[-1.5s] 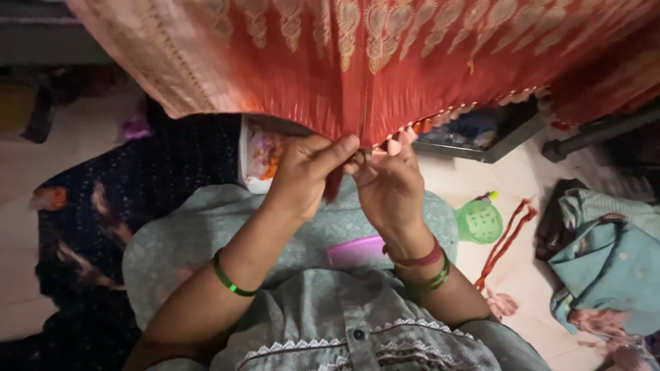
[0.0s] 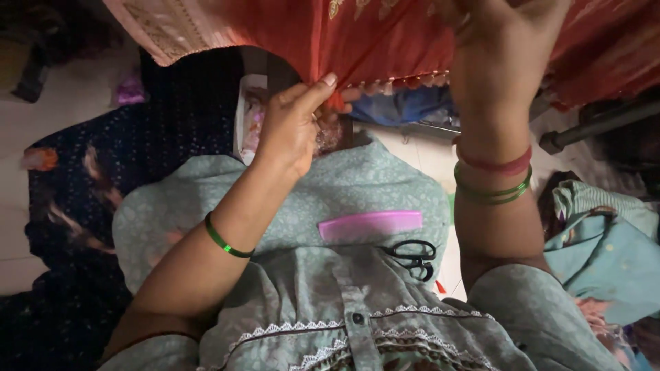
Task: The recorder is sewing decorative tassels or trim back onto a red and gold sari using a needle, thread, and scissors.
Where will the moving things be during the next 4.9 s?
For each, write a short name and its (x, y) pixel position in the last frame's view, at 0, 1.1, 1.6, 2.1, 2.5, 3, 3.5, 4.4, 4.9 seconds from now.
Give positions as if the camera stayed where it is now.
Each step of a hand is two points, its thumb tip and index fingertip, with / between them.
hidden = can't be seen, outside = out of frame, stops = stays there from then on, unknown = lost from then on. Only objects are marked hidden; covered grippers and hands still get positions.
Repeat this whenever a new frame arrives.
red and gold sari: (330, 36) (362, 24) (362, 24) (351, 28) (357, 30) (357, 27) (356, 25) (352, 19) (356, 15)
pink comb: (370, 226) (370, 226) (370, 226) (370, 226) (370, 226) (373, 224) (419, 100) (383, 171) (340, 238)
short red thread bundle: (335, 103) (339, 114) (337, 112) (336, 110) (335, 108) (336, 114) (340, 135) (335, 115) (343, 132)
left hand: (329, 79)/(337, 89) (335, 90)/(342, 98) (341, 73)/(350, 85) (341, 80)/(343, 83) (349, 71)/(349, 80) (347, 80)/(348, 94) (345, 87)/(351, 93) (345, 84)/(352, 94) (344, 116)/(354, 122)
right hand: outside (358, 63)/(336, 80) (353, 90)/(350, 84) (355, 92)/(341, 96) (356, 214)/(348, 203) (391, 229)/(370, 211) (406, 116)/(391, 91) (381, 185)/(358, 172) (376, 96)/(348, 105)

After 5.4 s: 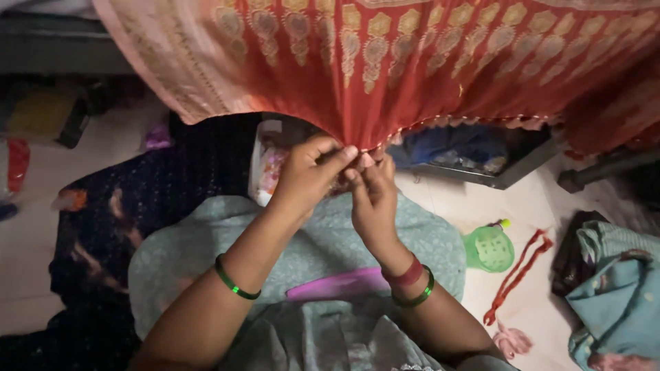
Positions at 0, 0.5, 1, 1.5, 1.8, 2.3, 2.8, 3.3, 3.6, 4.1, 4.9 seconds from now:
red and gold sari: (356, 67) (360, 54) (374, 55) (375, 54) (371, 57) (368, 56) (371, 57) (372, 61) (367, 62) (346, 67) (344, 77)
thin gold thread: hidden hidden (483, 57) (483, 57) (481, 54) (478, 48) (469, 83) hidden hidden hidden hidden
left hand: (350, 151)/(349, 158) (349, 154)/(342, 147) (351, 146)/(361, 151) (349, 149)/(355, 150) (350, 149)/(349, 149) (345, 146)/(346, 145) (347, 145)/(350, 145) (348, 150)/(345, 149) (349, 154)/(357, 157) (332, 141)/(339, 146) (338, 146)/(348, 151)
right hand: (351, 169)/(349, 160) (366, 137)/(351, 148) (365, 169)/(362, 172) (507, 70)/(494, 70) (470, 70)/(469, 72) (473, 94)/(479, 80) (463, 96)/(467, 100) (428, 150)/(425, 148) (360, 200)/(359, 195) (603, 202)/(610, 199) (346, 204)/(338, 156)

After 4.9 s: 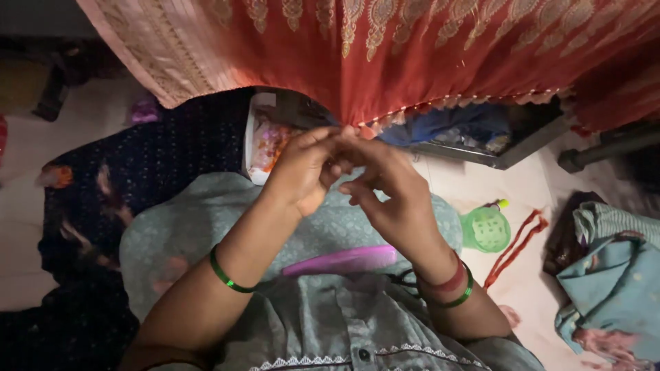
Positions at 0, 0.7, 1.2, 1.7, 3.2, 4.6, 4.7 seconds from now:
red and gold sari: (351, 57) (353, 59) (362, 49) (353, 40) (361, 59) (364, 57) (366, 51)
short red thread bundle: (356, 155) (355, 156) (345, 160) (336, 163) hidden hidden hidden
left hand: (342, 132)/(353, 138) (341, 127)/(352, 135) (341, 127)/(350, 135) (343, 142)/(344, 145) (334, 137)/(335, 133) (342, 141)/(338, 134) (339, 143)/(331, 137)
right hand: (352, 194)/(344, 143) (362, 188)/(371, 159) (365, 188)/(364, 179) (381, 132)/(376, 112) (376, 153)/(365, 139) (377, 151)/(365, 138) (356, 136)/(340, 122)

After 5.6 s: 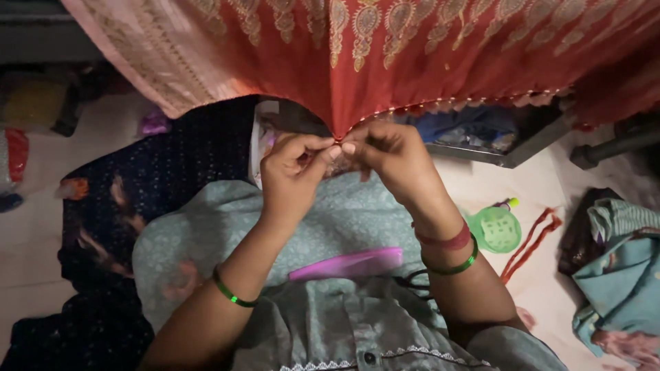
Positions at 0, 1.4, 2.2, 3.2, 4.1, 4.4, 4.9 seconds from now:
left hand: (334, 149)/(328, 141) (328, 148)/(325, 144) (316, 135)/(311, 133) (327, 145)/(322, 144) (337, 168)/(332, 159) (345, 174)/(336, 162) (316, 147)/(321, 138)
right hand: (349, 147)/(345, 148) (347, 140)/(346, 142) (341, 142)/(345, 145) (342, 149)/(334, 127) (349, 133)/(352, 125) (345, 154)/(342, 154) (354, 150)/(352, 145)

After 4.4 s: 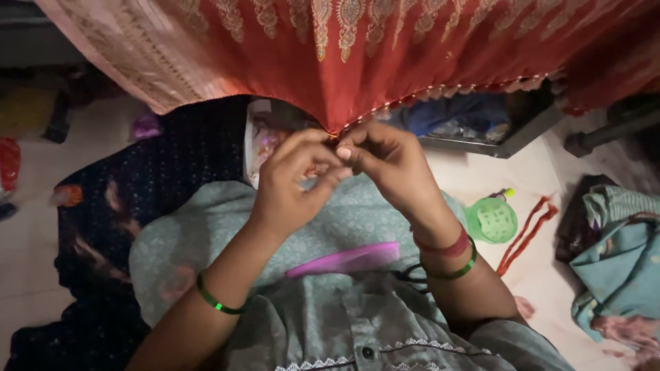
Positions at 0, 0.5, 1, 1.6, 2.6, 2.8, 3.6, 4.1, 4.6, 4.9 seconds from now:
red and gold sari: (335, 57) (342, 56) (343, 56) (340, 53) (342, 47) (345, 46) (350, 53) (340, 58) (344, 55) (348, 52)
black-handled scissors: (411, 275) (411, 275) (411, 275) (411, 275) (411, 275) (411, 275) (411, 275) (411, 275) (421, 294) (424, 301)
short red thread bundle: hidden hidden (331, 166) (334, 160) hidden hidden (343, 157) (343, 157) hidden hidden
thin gold thread: (333, 136) (335, 139) (334, 140) (338, 137) hidden hidden (352, 138) hidden hidden hidden
left hand: (344, 171)/(335, 159) (315, 144)/(319, 135) (323, 136)/(316, 139) (331, 144)/(329, 144) (335, 144)/(326, 138) (338, 141)/(334, 140) (328, 131)/(318, 132) (327, 158)/(325, 156) (324, 123)/(321, 125) (329, 106)/(323, 108)
right hand: (343, 151)/(340, 151) (353, 146)/(350, 142) (366, 149)/(348, 137) (362, 148)/(356, 137) (352, 141)/(341, 123) (363, 145)/(355, 128) (381, 144)/(382, 143) (353, 168)/(354, 165) (403, 299)/(402, 292) (442, 339)/(442, 309)

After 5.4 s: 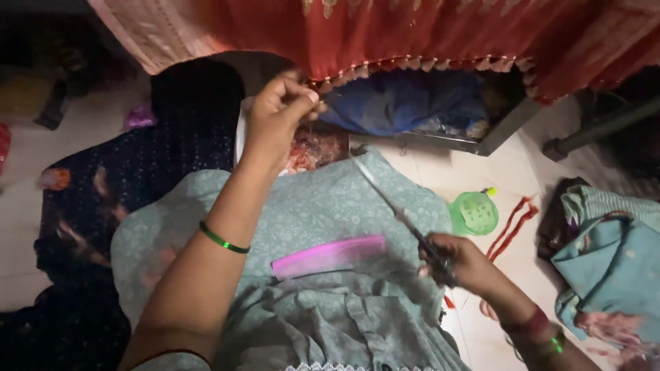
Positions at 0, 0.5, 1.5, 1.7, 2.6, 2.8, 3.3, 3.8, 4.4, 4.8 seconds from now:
red and gold sari: (325, 39) (334, 33) (334, 29) (332, 25) (345, 27) (344, 31) (345, 30) (346, 24) stops
black-handled scissors: (407, 224) (382, 172) (381, 171) (379, 172) (411, 127) (399, 117) (392, 115) (401, 147) (384, 224) (384, 224)
short red thread bundle: hidden hidden (318, 95) (318, 94) (326, 103) (327, 115) (329, 116) (314, 133) (332, 148) (310, 148)
left hand: (313, 97)/(309, 93) (302, 102)/(297, 103) (301, 96)/(295, 101) (298, 82)/(294, 69) (325, 99)/(333, 97) (324, 107)/(329, 111) (327, 109)/(329, 115) (312, 120)/(318, 122) (322, 124)/(335, 127) (296, 129)/(302, 124)
right hand: (422, 273)/(425, 262) (400, 211)/(397, 210) (393, 216)/(400, 208) (405, 216)/(404, 207) (425, 183)/(445, 152) (418, 171)/(439, 138) (408, 169)/(441, 141) (424, 193)/(431, 174) (369, 212)/(366, 186) (349, 170)/(348, 167)

